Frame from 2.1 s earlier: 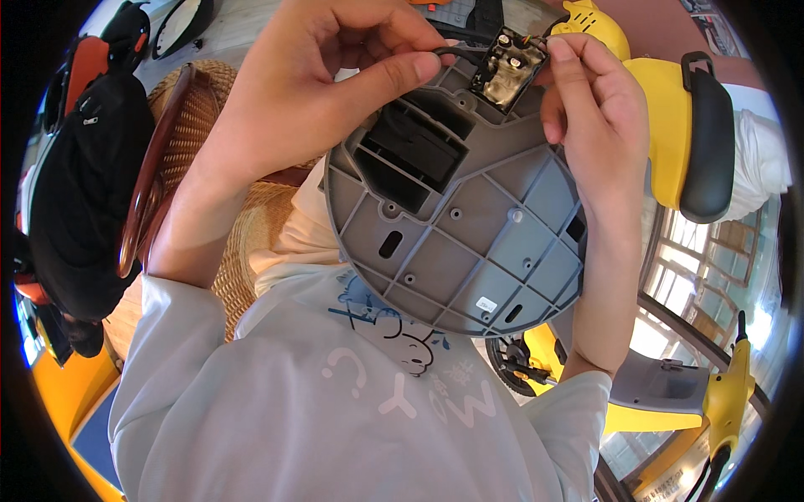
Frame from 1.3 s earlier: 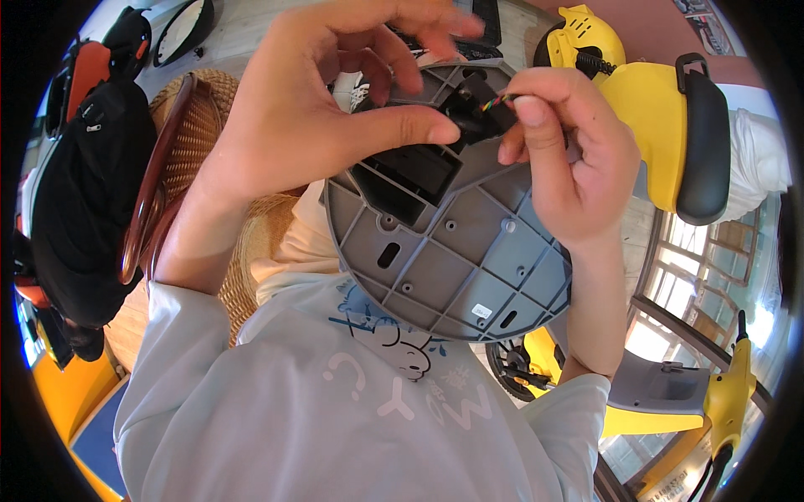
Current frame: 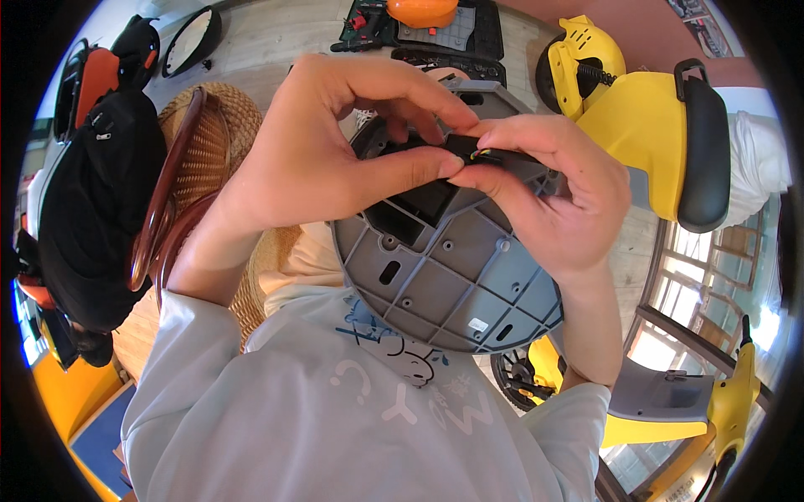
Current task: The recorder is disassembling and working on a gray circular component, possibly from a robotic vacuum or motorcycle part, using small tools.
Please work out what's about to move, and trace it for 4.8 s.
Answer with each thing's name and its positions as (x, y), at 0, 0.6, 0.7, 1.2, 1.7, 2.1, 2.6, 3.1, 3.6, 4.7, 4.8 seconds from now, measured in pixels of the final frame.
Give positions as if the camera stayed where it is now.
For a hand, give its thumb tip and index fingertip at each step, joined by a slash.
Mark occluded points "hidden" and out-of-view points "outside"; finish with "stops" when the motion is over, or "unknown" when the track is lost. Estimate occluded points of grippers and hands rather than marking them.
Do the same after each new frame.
small black electronic module with cable: (467, 149) (473, 143) (470, 149) (455, 154) (443, 148) (435, 150) (422, 154) (401, 144) (409, 150) (412, 160) (400, 170)
left hand: (432, 172)/(460, 124) (424, 155)/(442, 137) (421, 157)/(439, 140) (415, 156)/(430, 148) (409, 157)/(415, 149) (401, 166)/(412, 149) (399, 183)/(410, 130) (390, 176)/(414, 140) (408, 158)/(429, 66) (391, 155)/(423, 96) (387, 172)/(422, 99)
right hand: (470, 169)/(487, 135) (471, 163)/(505, 166) (470, 167)/(512, 180) (453, 169)/(462, 148) (449, 167)/(458, 157) (442, 172)/(450, 166) (444, 174)/(453, 162) (438, 167)/(446, 160) (444, 175)/(451, 158) (459, 185)/(438, 154) (452, 193)/(416, 159)

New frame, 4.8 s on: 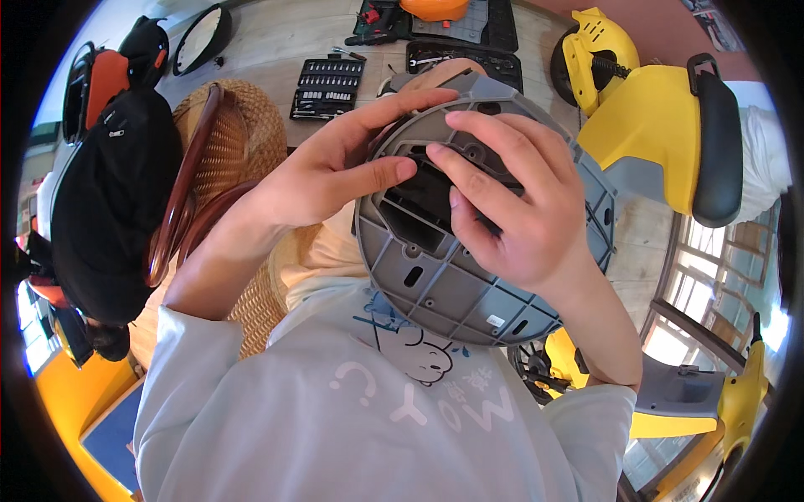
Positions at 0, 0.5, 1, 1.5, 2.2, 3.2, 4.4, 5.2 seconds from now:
small black electronic module with cable: (427, 163) (428, 168) (441, 155) (442, 155) (434, 172) (428, 156) (445, 163) (463, 153)
left hand: (414, 166)/(446, 94) (404, 187)/(442, 101) (411, 168)/(437, 90) (407, 179)/(447, 87) (400, 178)/(428, 97) (391, 152)/(423, 96) (425, 161)/(437, 110) (427, 143)/(436, 106)
right hand: (477, 186)/(443, 153) (471, 198)/(430, 167) (476, 188)/(434, 156) (462, 195)/(434, 161) (459, 208)/(433, 170) (459, 179)/(455, 164) (459, 183)/(470, 179) (488, 174)/(483, 146)

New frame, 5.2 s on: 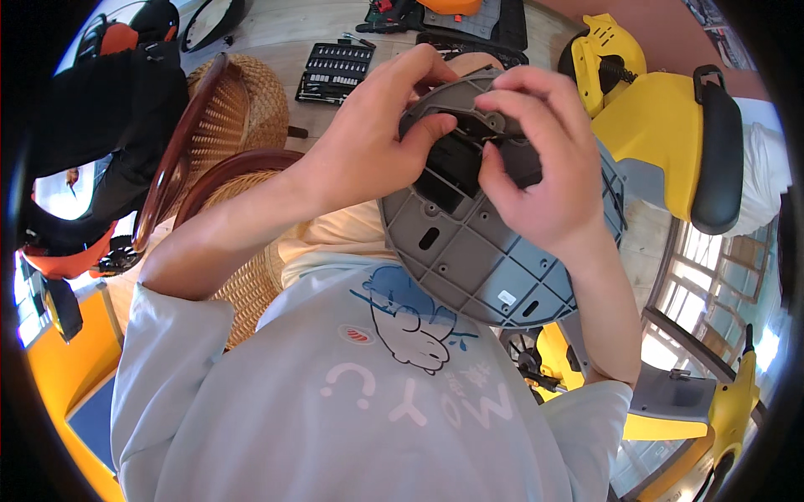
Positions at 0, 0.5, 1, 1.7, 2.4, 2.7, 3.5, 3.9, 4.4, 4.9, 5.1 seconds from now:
gray round ribbed plastic base: (492, 211) (489, 210) (488, 202) (481, 191) (478, 194) (485, 192) (483, 195) (481, 201) (486, 208) (479, 199) (480, 196)
small black electronic module with cable: (472, 127) (464, 130) (467, 131) (462, 124) (454, 132) (460, 133) (450, 128) (448, 142) (454, 132) (439, 140) (437, 140)
left hand: (437, 117)/(448, 81) (442, 120)/(450, 78) (439, 126)/(472, 70) (441, 124)/(469, 71) (434, 146)/(460, 82) (440, 138)/(469, 77) (443, 134)/(471, 72) (437, 151)/(464, 80) (446, 144)/(474, 80) (405, 169)/(435, 78) (403, 174)/(447, 78)
right hand: (496, 149)/(494, 117) (491, 154)/(493, 147) (499, 153)/(493, 138) (500, 137)/(498, 127) (488, 154)/(479, 150) (513, 167)/(481, 138) (497, 170)/(469, 144) (481, 178)/(473, 165) (484, 169)/(477, 153) (470, 162)/(464, 154) (465, 162)/(464, 158)

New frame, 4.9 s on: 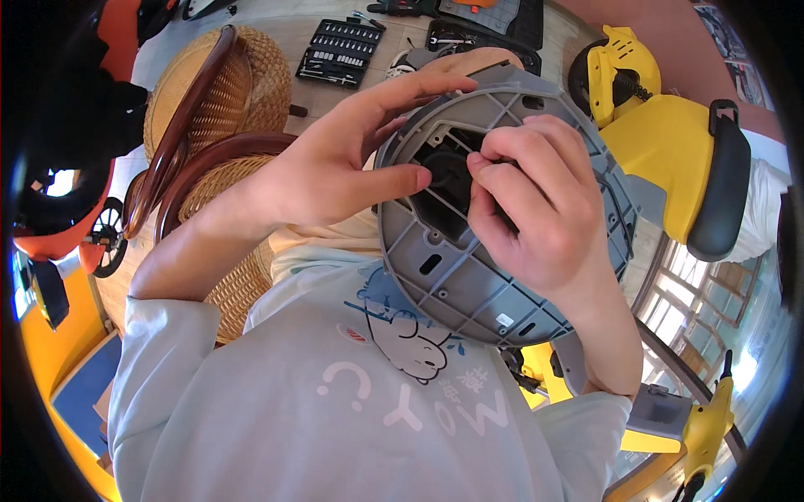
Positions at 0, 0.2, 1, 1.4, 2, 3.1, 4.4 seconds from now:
gray round ribbed plastic base: (498, 218) (499, 216) (493, 216) (493, 212) (494, 219) (499, 212) (533, 232)
small black electronic module with cable: (462, 151) (460, 150) (472, 142) (470, 132) (469, 142) (505, 141) (489, 171)
left hand: (423, 178)/(465, 80) (420, 184)/(479, 83) (431, 165)/(489, 80) (444, 135)/(488, 68) (425, 146)/(486, 77) (443, 175)/(452, 131) (463, 212)/(506, 186)
right hand: (490, 176)/(490, 171) (485, 176)/(489, 175) (499, 168)/(488, 150) (498, 157)/(493, 148) (488, 178)/(477, 164) (566, 149)/(556, 137) (613, 186)/(625, 179)

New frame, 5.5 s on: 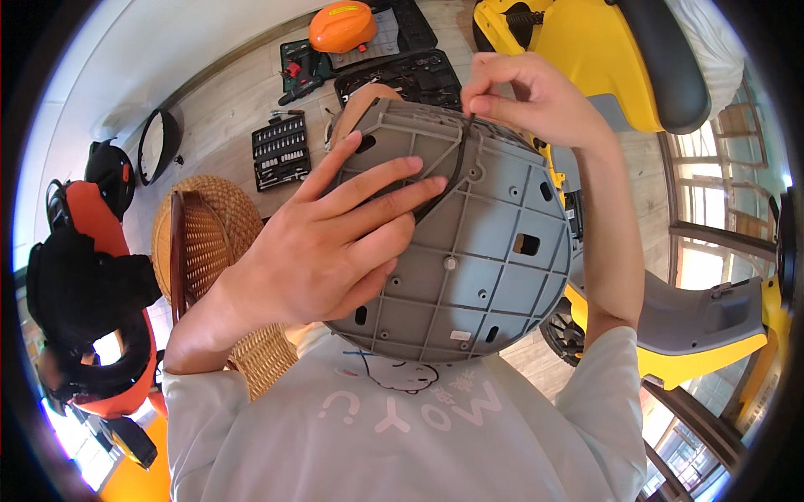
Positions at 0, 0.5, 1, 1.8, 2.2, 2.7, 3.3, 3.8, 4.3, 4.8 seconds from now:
gray round ribbed plastic base: (442, 236) (442, 233) (445, 239) (449, 239) (450, 235) (444, 239) (422, 247) (413, 262) (398, 261) (402, 255)
small black electronic module with cable: (427, 208) (434, 204) (459, 175) (469, 143) (463, 142) (457, 179) (373, 223) (371, 218) (347, 212) (351, 208)
left hand: (373, 258)/(393, 231) (370, 257)/(419, 220) (370, 263)/(441, 203) (373, 265)/(453, 182) (406, 280)/(458, 179) (393, 266)/(437, 195) (377, 284)/(390, 235) (325, 224)/(324, 175) (313, 234)/(320, 180) (326, 239)/(320, 181)
right hand: (469, 103)/(469, 107) (464, 115)/(465, 118) (431, 107)/(418, 87) (399, 65)/(377, 74) (408, 100)/(423, 96) (475, 177)/(474, 159) (472, 234)/(447, 213) (436, 230)/(414, 220) (410, 223)/(343, 218) (413, 216)/(351, 221)

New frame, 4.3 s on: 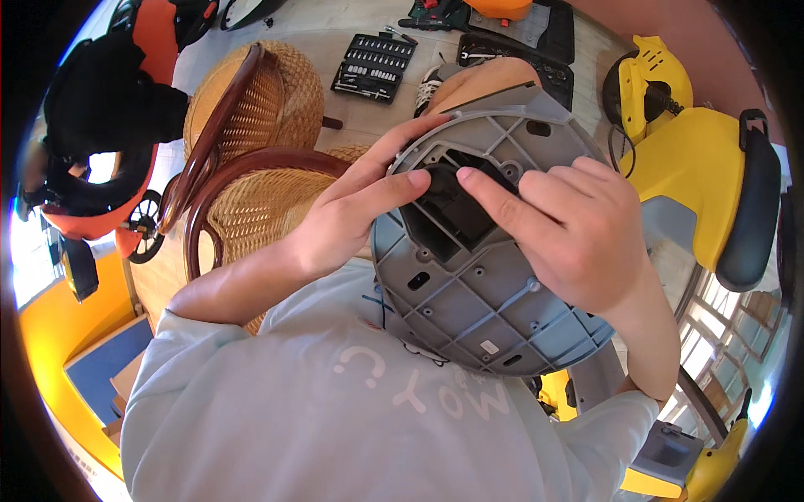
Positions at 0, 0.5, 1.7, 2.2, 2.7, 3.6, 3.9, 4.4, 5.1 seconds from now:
gray round ribbed plastic base: (495, 248) (499, 245) (494, 244) (496, 244) (500, 248) (503, 255) (501, 259) (497, 266) (500, 268)
small black electronic module with cable: (470, 171) (473, 169) (467, 167) (469, 165) (475, 166) (460, 188) (460, 193) stops
left hand: (428, 171)/(450, 121) (431, 182)/(448, 122) (408, 203)/(422, 181) (423, 185)/(433, 109) (436, 177)/(449, 128) (441, 203)/(427, 157) (436, 197)/(437, 158) (438, 196)/(436, 158) (433, 198)/(441, 169)
right hand: (518, 219)/(469, 176) (523, 214)/(475, 183) (521, 209)/(485, 183) (525, 213)/(472, 181) (520, 215)/(465, 183) (459, 169)/(438, 137) (460, 169)/(446, 134) (461, 165)/(447, 131) (460, 161)/(448, 134)

